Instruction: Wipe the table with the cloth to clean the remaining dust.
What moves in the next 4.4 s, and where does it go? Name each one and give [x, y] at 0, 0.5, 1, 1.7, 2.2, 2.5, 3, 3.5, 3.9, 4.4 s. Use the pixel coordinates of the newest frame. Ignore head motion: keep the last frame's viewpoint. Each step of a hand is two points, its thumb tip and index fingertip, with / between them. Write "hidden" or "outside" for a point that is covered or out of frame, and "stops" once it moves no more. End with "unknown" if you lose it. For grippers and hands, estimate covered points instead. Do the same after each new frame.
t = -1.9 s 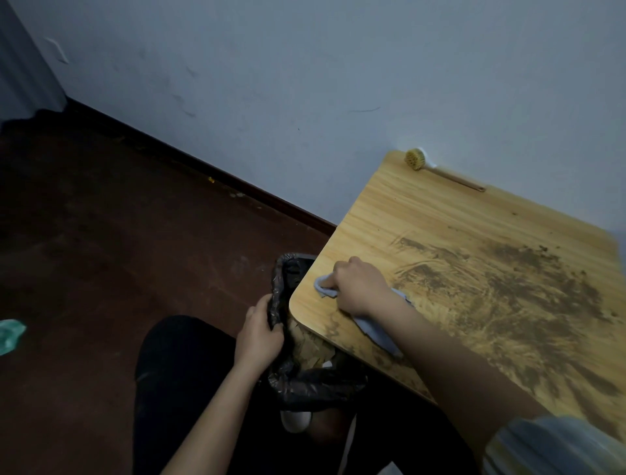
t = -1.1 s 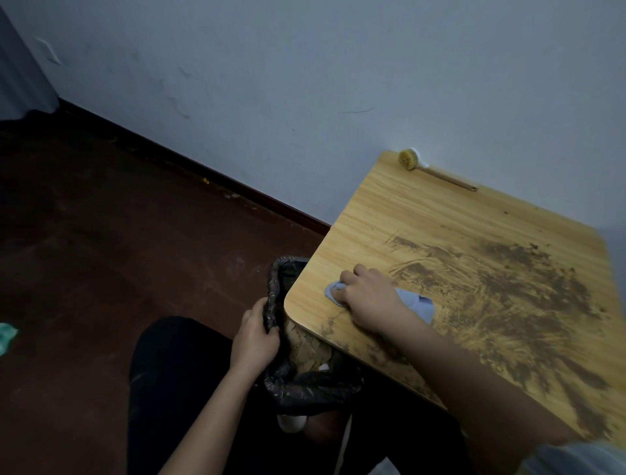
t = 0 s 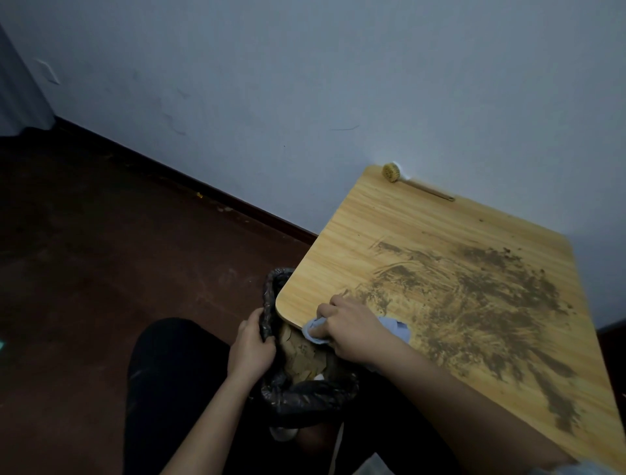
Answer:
trash bin with black liner: [303, 355] [301, 355] [289, 341] [258, 256] [245, 174] [278, 163] [357, 197] [414, 191] [423, 170] [430, 161]
light blue cloth: [360, 330] [359, 326] [350, 295] [338, 258] [332, 209] [348, 199] [426, 242] [436, 245] [430, 227] [472, 227]
left hand: [271, 334]/[265, 305] [270, 335]/[265, 307] [259, 317]/[253, 290] [230, 244]/[220, 225] [210, 158]/[204, 138] [231, 139]/[236, 122] [322, 154]/[320, 134] [372, 157]/[365, 155] [408, 166]/[378, 189] [399, 153]/[379, 159]
right hand: [327, 325]/[320, 327] [321, 322]/[312, 324] [318, 287]/[305, 284] [314, 235]/[304, 238] [318, 162]/[312, 162] [318, 142]/[330, 153] [407, 180]/[406, 194] [453, 190]/[467, 202] [455, 178]/[462, 184] [468, 167]/[472, 180]

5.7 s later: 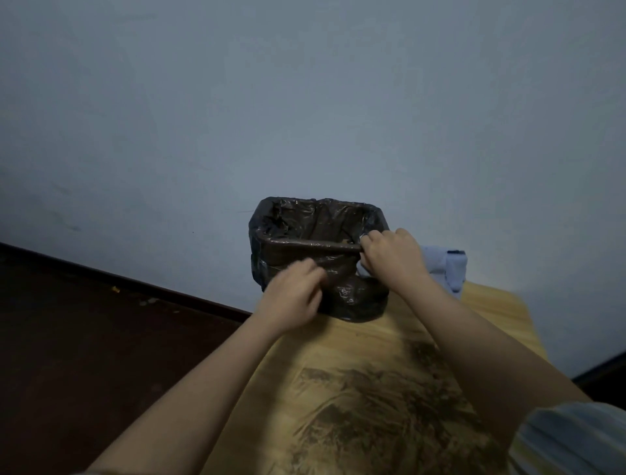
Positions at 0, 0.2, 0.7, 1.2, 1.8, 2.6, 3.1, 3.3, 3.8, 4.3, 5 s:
light blue cloth: [435, 268] [444, 269] [432, 276] [442, 286] [432, 323] [507, 322] [483, 319] [469, 314] [447, 331] [433, 308] [436, 313]
left hand: [318, 286]/[323, 278] [313, 307]/[326, 288] [303, 285]/[308, 269] [321, 257]/[334, 240] [326, 290]/[338, 267] [405, 275]/[377, 267] [394, 271]/[378, 269] stops
right hand: [372, 265]/[379, 261] [371, 251]/[380, 250] [365, 260]/[372, 260] [371, 257]/[386, 239] [406, 284]/[420, 277] [504, 278]/[505, 271] [487, 294]/[491, 293] [467, 287]/[473, 286] [424, 307]/[408, 307] [425, 279]/[413, 271] [429, 289]/[415, 286]

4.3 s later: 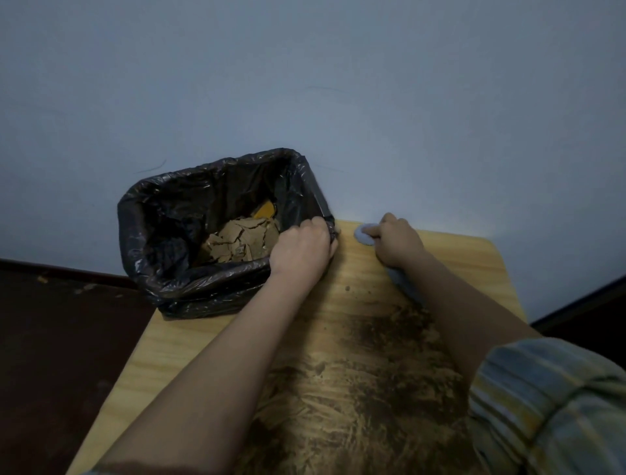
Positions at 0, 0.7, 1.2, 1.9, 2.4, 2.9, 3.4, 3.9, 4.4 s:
light blue cloth: [393, 268] [395, 275] [390, 293] [405, 309] [447, 285] [406, 318] [491, 305] [496, 339] [394, 328]
right hand: [382, 235]/[368, 225] [386, 247]/[370, 244] [362, 280]/[342, 279] [371, 302]/[364, 303] [439, 262]/[429, 249] [383, 298]/[368, 293] [470, 268]/[453, 261] [485, 315]/[481, 290] [374, 310]/[360, 288]

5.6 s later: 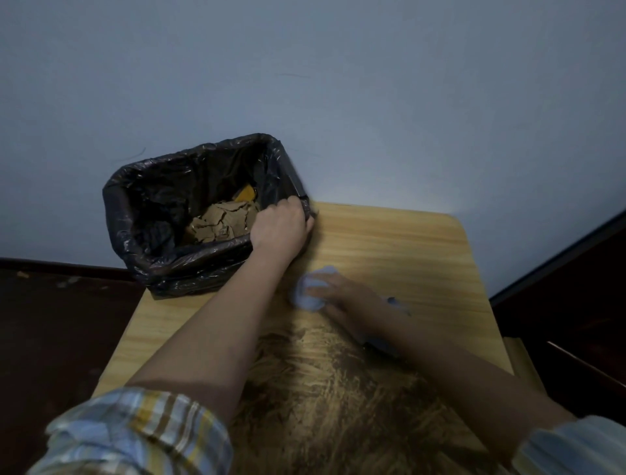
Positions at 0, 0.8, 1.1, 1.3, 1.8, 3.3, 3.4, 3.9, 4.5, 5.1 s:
light blue cloth: [344, 306] [348, 280] [331, 318] [352, 283] [345, 292] [451, 342] [470, 351] [485, 378] [386, 358] [454, 409]
left hand: [309, 210]/[290, 206] [308, 210]/[291, 206] [309, 210]/[292, 206] [309, 210]/[291, 205] [314, 211]/[291, 207] [321, 314]/[332, 279] [328, 320]/[339, 290] [340, 339]/[345, 320] [323, 352]/[324, 330] [339, 381]/[347, 358]
right hand: [325, 304]/[307, 288] [331, 269]/[311, 256] [316, 301]/[289, 300] [342, 256]/[320, 244] [337, 278]/[312, 271] [437, 304]/[419, 287] [454, 312]/[443, 291] [477, 346]/[473, 329] [377, 336]/[367, 314] [449, 366]/[429, 334]

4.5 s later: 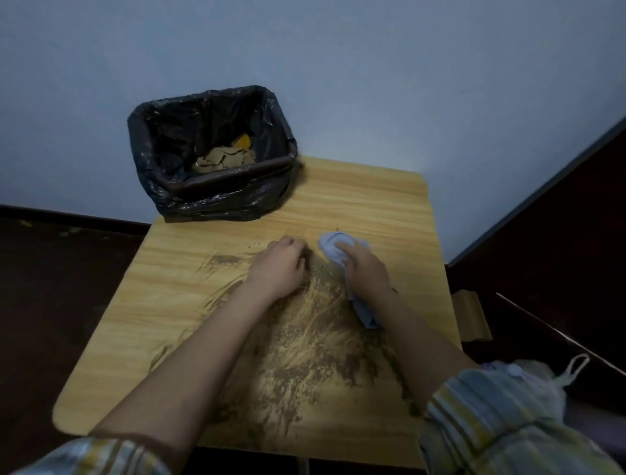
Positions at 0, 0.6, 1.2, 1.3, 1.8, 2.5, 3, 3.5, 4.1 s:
light blue cloth: [352, 274] [387, 278] [452, 349] [450, 362] [423, 359] [371, 316] [422, 313] [382, 287] [353, 275]
left hand: [302, 256]/[303, 244] [311, 261]/[318, 250] [337, 304]/[345, 293] [339, 310]/[347, 300] [336, 312]/[344, 302] [334, 305]/[341, 299] [317, 296]/[320, 288] [271, 287]/[268, 282] [226, 287]/[232, 268]
right hand: [345, 256]/[339, 241] [391, 257]/[380, 239] [468, 346]/[460, 321] [466, 359]/[459, 335] [430, 351]/[428, 329] [386, 305]/[380, 287] [446, 311]/[450, 289] [393, 287]/[403, 263] [358, 278]/[367, 253]

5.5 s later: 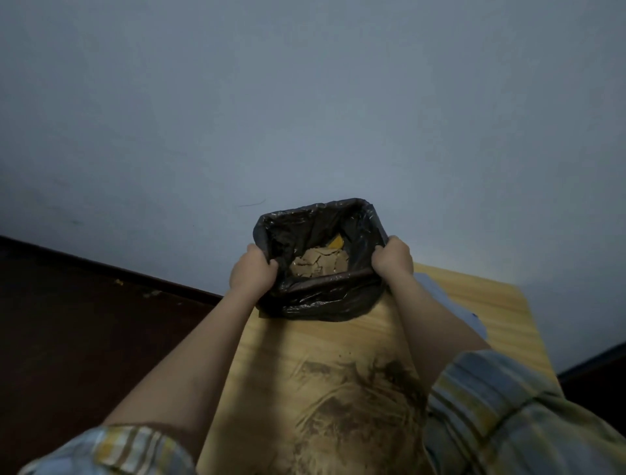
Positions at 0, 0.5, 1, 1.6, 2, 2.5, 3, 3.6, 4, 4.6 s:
trash bin with black liner: [320, 261] [306, 261] [298, 375] outside outside outside outside outside hidden hidden
left hand: [271, 261]/[256, 258] [243, 251]/[235, 239] [223, 316]/[216, 275] [251, 408]/[243, 354] [262, 430]/[247, 383] [178, 460]/[187, 415] outside/[139, 444] outside/[109, 473] outside outside
right hand: [380, 247]/[384, 248] [394, 245]/[400, 248] [428, 346]/[434, 349] [526, 441]/[529, 440] [553, 443]/[549, 421] outside outside outside outside outside

